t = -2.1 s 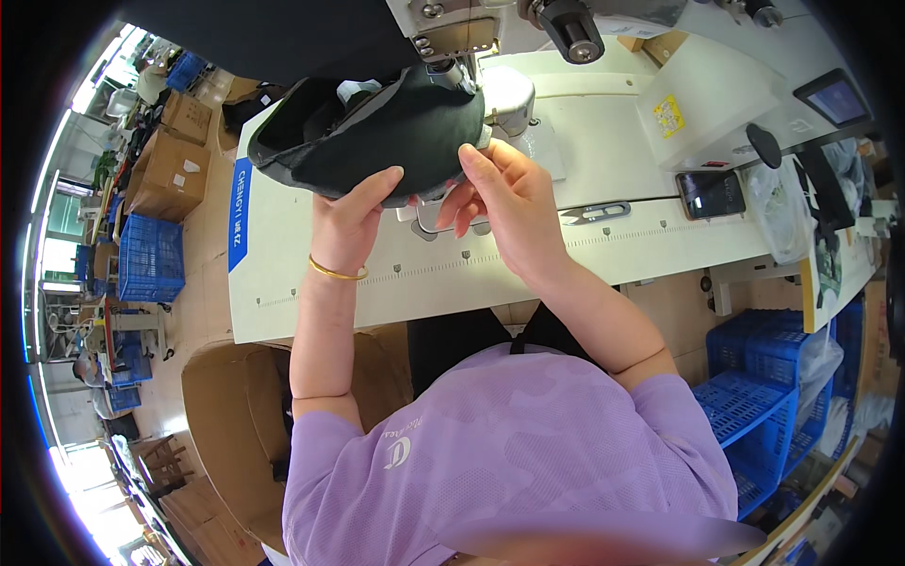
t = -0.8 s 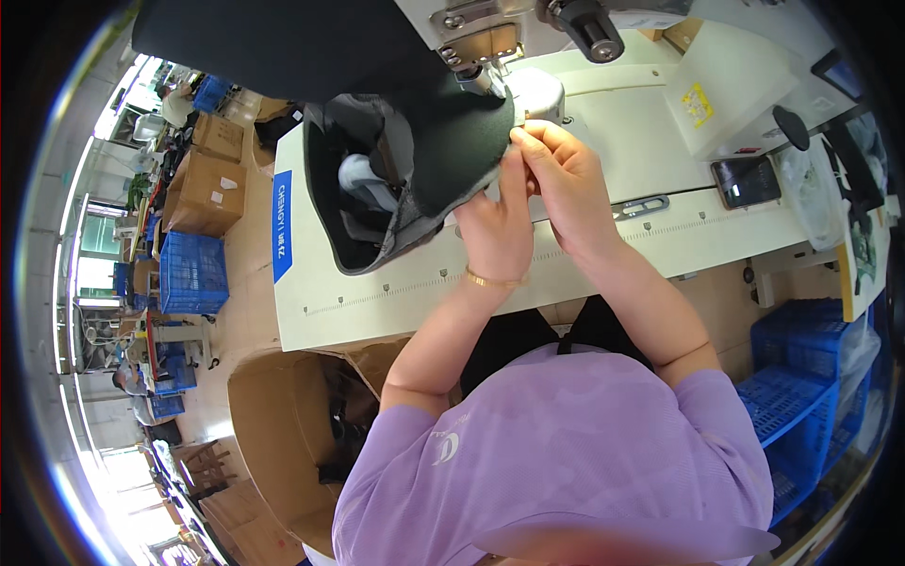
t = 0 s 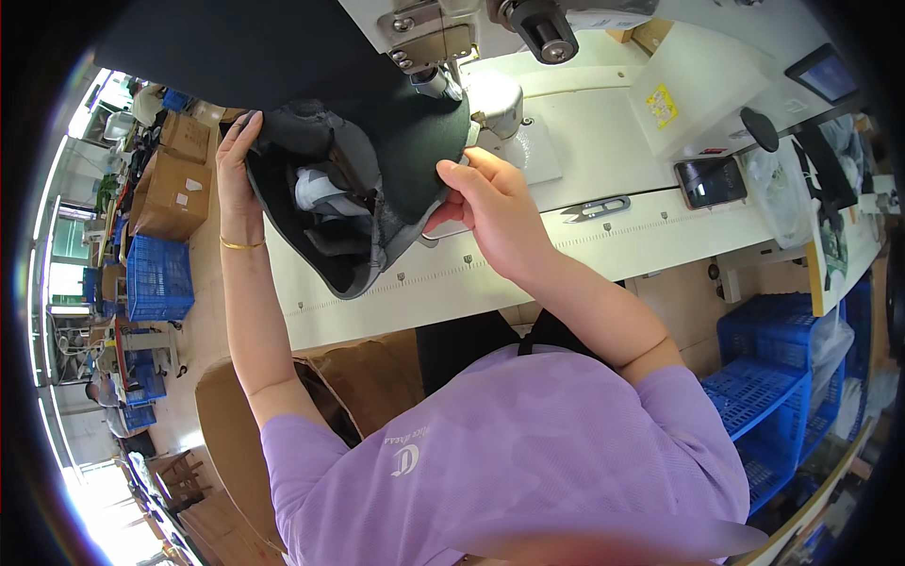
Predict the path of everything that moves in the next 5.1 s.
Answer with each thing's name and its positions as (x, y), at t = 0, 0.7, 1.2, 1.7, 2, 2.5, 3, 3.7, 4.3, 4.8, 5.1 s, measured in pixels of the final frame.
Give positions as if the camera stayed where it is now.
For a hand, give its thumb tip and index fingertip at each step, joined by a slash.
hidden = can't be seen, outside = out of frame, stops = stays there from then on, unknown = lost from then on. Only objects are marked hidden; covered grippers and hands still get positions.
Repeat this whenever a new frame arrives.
black and brown shoe upper: (361, 181) (354, 183) (348, 180) (354, 176) (351, 172) (283, 49) hidden hidden hidden hidden hidden
black and brown shoe upper: hidden hidden hidden hidden hidden hidden hidden hidden (253, 431) (342, 226) (376, 221)
left hand: (258, 119)/(262, 109) (215, 180)/(222, 162) (214, 176)/(226, 154) (225, 180)/(231, 166) (244, 177)/(245, 158) (204, 56)/(200, 62) (202, 339)/(190, 345) (429, 448)/(412, 444) (273, 444)/(270, 443) (259, 301)/(290, 299) (349, 273)/(368, 249)
right hand: (447, 162)/(424, 170) (473, 153)/(444, 147) (469, 159)/(444, 152) (489, 131)/(463, 142) (486, 140)/(464, 139) (466, 213)/(446, 210) (409, 307)/(401, 311) (395, 388)/(392, 389) (317, 424)/(278, 417) (388, 229)/(383, 219) (433, 219)/(424, 211)

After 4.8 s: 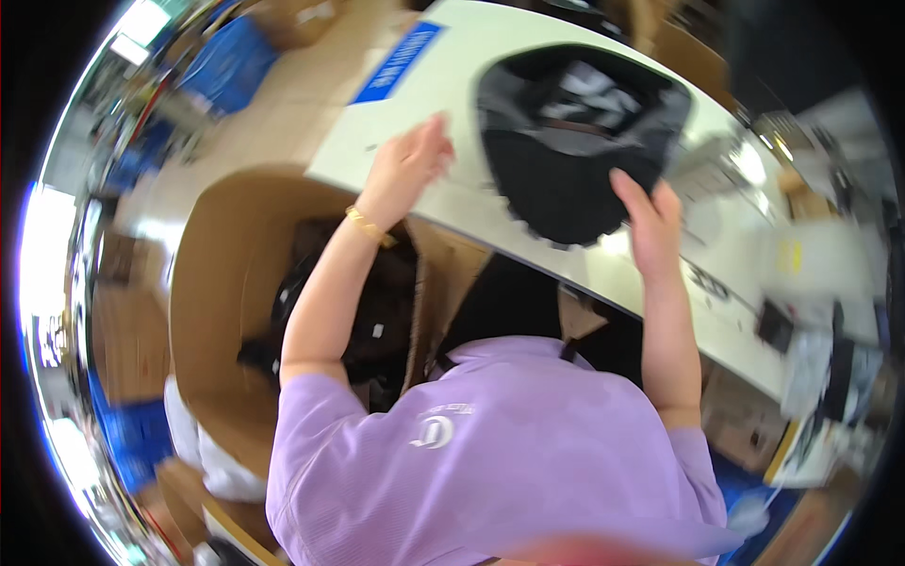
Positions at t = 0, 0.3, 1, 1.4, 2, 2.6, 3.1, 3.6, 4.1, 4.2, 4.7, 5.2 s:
black and brown shoe upper: (577, 139) (615, 164) (675, 130) (674, 130) (674, 130) (665, 127) (676, 126) (681, 124) (680, 121) (678, 120) (666, 129) (633, 129)
left hand: (440, 122)/(450, 148) (561, 177)/(577, 175) (647, 156)/(658, 134) (640, 147)/(648, 131) (639, 142)/(649, 119) (627, 142)/(635, 111) (644, 152)/(657, 123) (672, 164)/(680, 136) (688, 163)/(691, 134) (693, 163)/(693, 135) (714, 196)/(710, 173) (581, 37)/(594, 40)
right hand: (620, 178)/(611, 166) (660, 204)/(648, 191) (717, 205)/(703, 211) (721, 205)/(703, 207) (714, 200)/(694, 206) (714, 196)/(694, 197) (725, 190)/(699, 191) (737, 189)/(713, 184) (735, 186)/(713, 182) (733, 185)/(710, 181) (736, 185)/(716, 184) (707, 179)/(684, 173)

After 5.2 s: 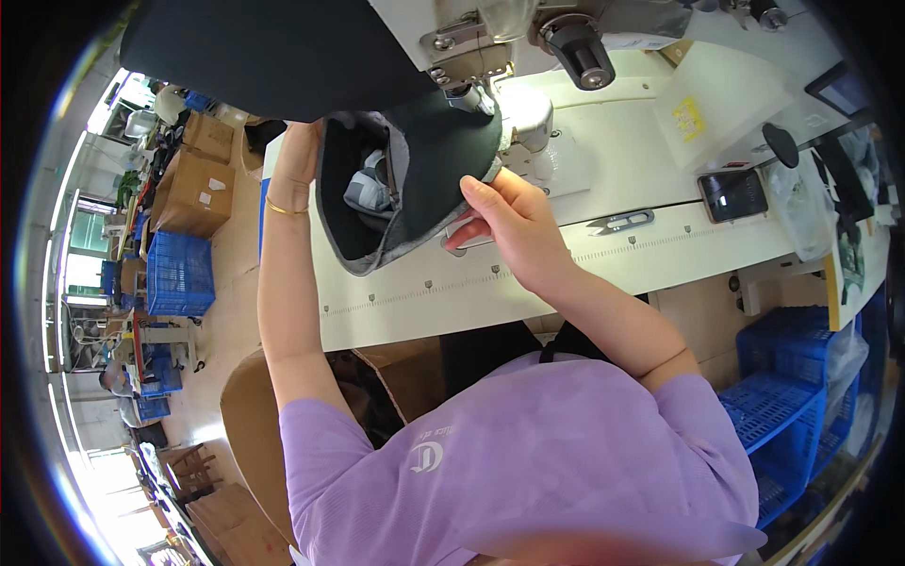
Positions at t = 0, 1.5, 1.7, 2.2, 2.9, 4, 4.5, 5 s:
black and brown shoe upper: (403, 177) (383, 200) (384, 192) (381, 187) (314, 125) hidden hidden hidden
left hand: (324, 129)/(338, 116) (259, 188)/(257, 177) (259, 185)/(255, 174) (265, 174)/(262, 164) (227, 121)/(227, 116) (392, 410)/(373, 421) (391, 414)/(388, 411) (276, 449)/(274, 454)
right hand: (461, 182)/(442, 195) (505, 153)/(498, 189) (503, 151)/(490, 179) (503, 157)/(496, 187) (548, 225)/(527, 229) (458, 292)/(453, 300) (460, 301)/(453, 307) (407, 342)/(395, 334)

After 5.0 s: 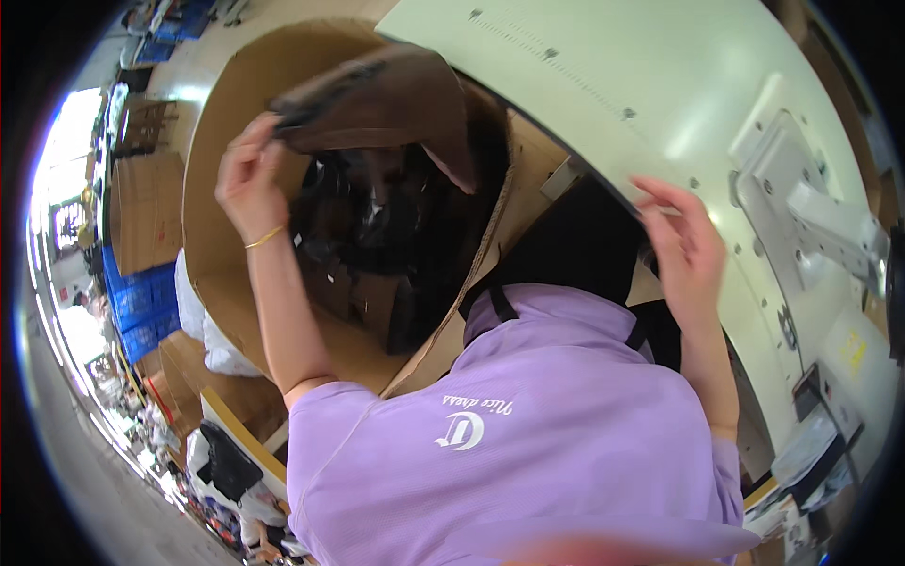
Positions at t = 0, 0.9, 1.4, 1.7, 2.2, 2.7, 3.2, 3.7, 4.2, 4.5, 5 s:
black and brown shoe upper: (385, 108) (775, 194) (838, 179) (853, 188) (861, 201) (865, 201) (873, 194) (868, 182) (866, 186) (848, 197) (817, 171)
left hand: (274, 142)/(267, 147) (689, 121)/(706, 154) (784, 195)/(804, 182) (815, 176)/(837, 161) (835, 189)/(841, 165) (834, 194)/(843, 171) (850, 201)/(862, 187) (850, 204)/(856, 175) (870, 249)/(870, 231) (821, 295)/(837, 272) (791, 17)/(794, 27)
right hand: (654, 213)/(646, 187) (846, 258)/(858, 236) (831, 301)/(819, 288) (855, 292)/(842, 283) (859, 297)/(844, 287) (862, 298)/(845, 287) (870, 286)/(855, 268) (872, 282)/(856, 271) (870, 280)/(859, 264) (868, 280)/(858, 254) (857, 281)/(847, 260)

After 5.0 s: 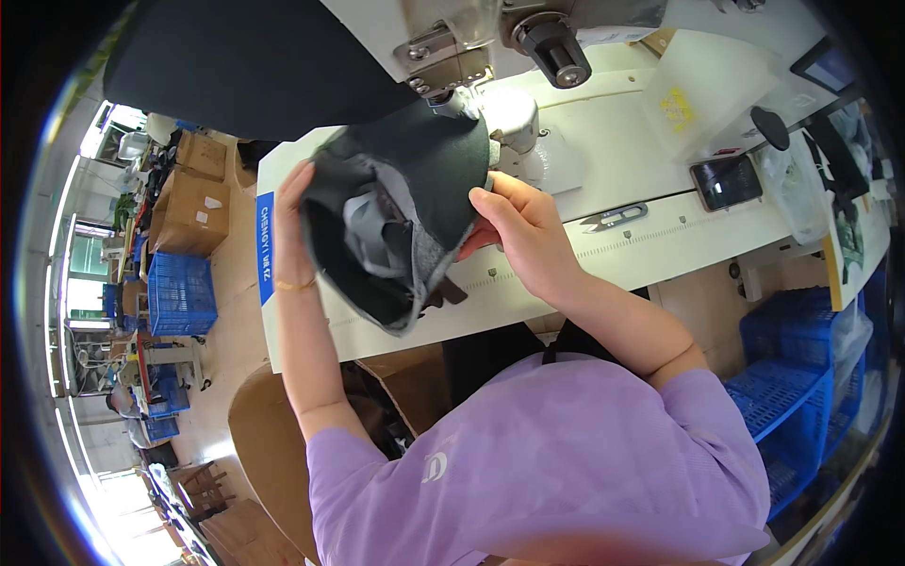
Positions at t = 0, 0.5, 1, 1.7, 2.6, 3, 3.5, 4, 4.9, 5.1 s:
black and brown shoe upper: (396, 212) (390, 217) (394, 209) (391, 197) (273, 98) hidden hidden hidden hidden hidden
black and brown shoe upper: hidden hidden hidden hidden hidden hidden hidden (425, 387) (338, 284) (378, 279)
left hand: (305, 166)/(320, 154) (285, 176)/(295, 164) (283, 199)/(291, 182) (276, 187)/(284, 172) (174, 107)/(147, 141) (286, 401)/(275, 422) (436, 384)/(448, 393) (442, 396)/(443, 399) (331, 349)/(342, 323) (372, 321)/(373, 302)
right hand: (475, 191)/(455, 204) (480, 175)/(459, 185) (489, 182)/(464, 172) (497, 155)/(504, 191) (484, 234)/(460, 230) (458, 279)/(445, 283) (452, 302)/(447, 301) (441, 309)/(436, 311) (382, 290)/(372, 271) (444, 281)/(432, 259)

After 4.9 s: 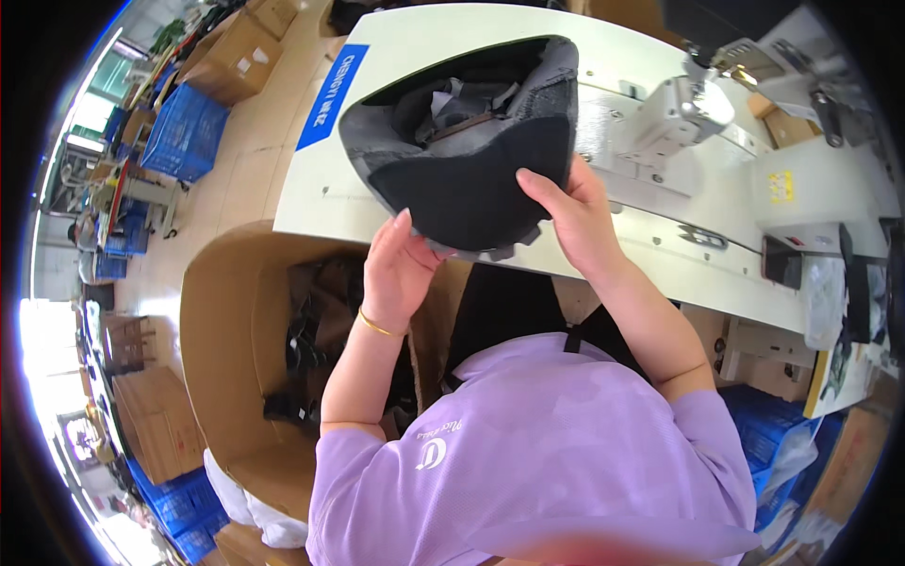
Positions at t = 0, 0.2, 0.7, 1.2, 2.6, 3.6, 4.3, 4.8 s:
black and brown shoe upper: (467, 144) (510, 165) (527, 182) (543, 115) (438, 252) (485, 218) (489, 224) (463, 221)
left hand: (404, 214)/(433, 192) (477, 205)/(483, 187) (512, 260)/(512, 231) (473, 191)/(489, 156) (438, 134)/(427, 147) (479, 119)/(469, 133) (460, 119)/(457, 122) (435, 121)/(444, 120)
right hand: (528, 175)/(518, 152) (582, 204)/(574, 178) (603, 217)/(592, 194) (606, 262)/(599, 222) (517, 303)/(511, 288) (485, 273)/(481, 188) (519, 213)/(526, 160) (500, 160)/(496, 146)

